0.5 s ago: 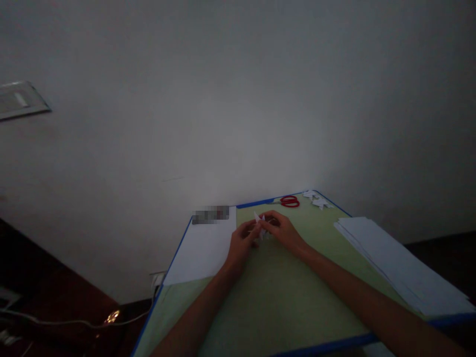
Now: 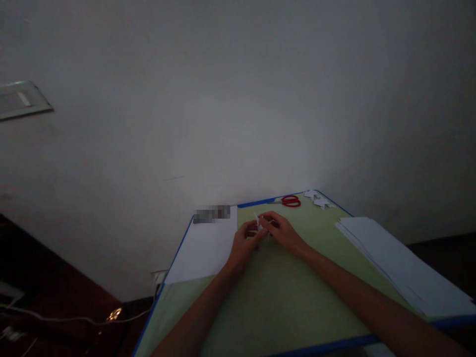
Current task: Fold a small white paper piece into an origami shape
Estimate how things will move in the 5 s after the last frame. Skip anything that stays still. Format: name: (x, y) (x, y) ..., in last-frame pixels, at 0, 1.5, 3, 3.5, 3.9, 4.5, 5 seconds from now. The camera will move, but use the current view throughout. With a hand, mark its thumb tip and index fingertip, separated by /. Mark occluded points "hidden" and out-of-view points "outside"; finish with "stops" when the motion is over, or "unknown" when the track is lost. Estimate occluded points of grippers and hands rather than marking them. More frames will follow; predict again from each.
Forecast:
small white folded origami paper: (260, 226) (257, 223) (257, 220) (252, 218) (252, 221) (257, 223) (258, 223)
left hand: (266, 230)/(261, 223) (248, 217)/(249, 220) (249, 218)/(247, 222) (244, 214)/(252, 218) (255, 221)/(254, 221) (260, 223)/(255, 222) (260, 224)/(254, 220)
right hand: (260, 220)/(258, 219) (260, 214)/(263, 217) (262, 214)/(266, 218) (262, 220)/(260, 218) (261, 220)/(262, 209) (261, 222)/(261, 212) (261, 221)/(260, 213)

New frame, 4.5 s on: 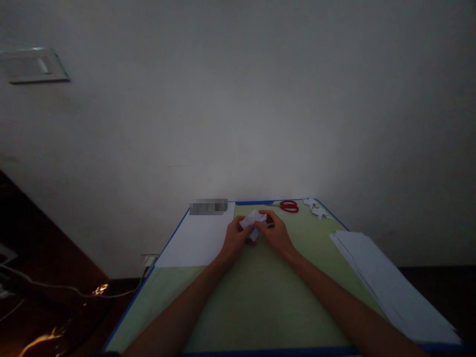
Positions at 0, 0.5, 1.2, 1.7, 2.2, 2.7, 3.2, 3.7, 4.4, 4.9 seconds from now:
left hand: (257, 224)/(252, 222) (257, 224)/(251, 219) (253, 222)/(245, 214) (257, 225)/(250, 219) (257, 228)/(254, 225) (258, 232)/(256, 229) (255, 233)/(253, 230) (254, 229)/(250, 226) (254, 225)/(247, 223) (249, 224)/(243, 218)
right hand: (258, 223)/(259, 213) (258, 222)/(258, 214) (259, 218)/(259, 215) (258, 221)/(263, 219) (259, 219)/(261, 218) (259, 221)/(260, 222) (257, 223)/(259, 223) (258, 220)/(260, 220) (256, 225)/(258, 214) (260, 219)/(255, 216)

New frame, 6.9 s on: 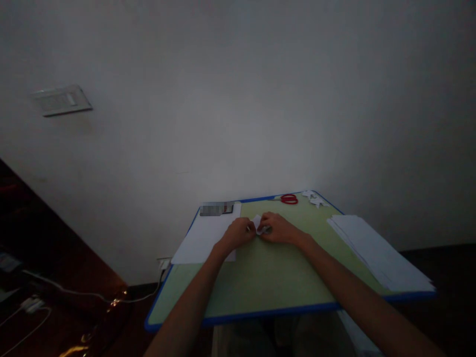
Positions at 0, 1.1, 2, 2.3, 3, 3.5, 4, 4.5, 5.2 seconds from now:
small white folded origami paper: (258, 225) (258, 223) (258, 222) (258, 222) (258, 222) (259, 223) (258, 225) (260, 224) (261, 212)
left hand: (252, 233)/(255, 233) (256, 227)/(255, 229) (256, 228)/(253, 228) (254, 228)/(253, 228) (254, 228)/(254, 228) (255, 229)/(254, 228) (252, 223)/(251, 224) (258, 228)/(252, 224) (264, 220)/(261, 216)
right hand: (262, 235)/(258, 233) (262, 229)/(260, 227) (264, 230)/(260, 231) (264, 230)/(260, 230) (265, 230)/(261, 230) (265, 234)/(262, 236) (264, 233)/(263, 234) (268, 227)/(269, 224) (267, 213)/(272, 213)

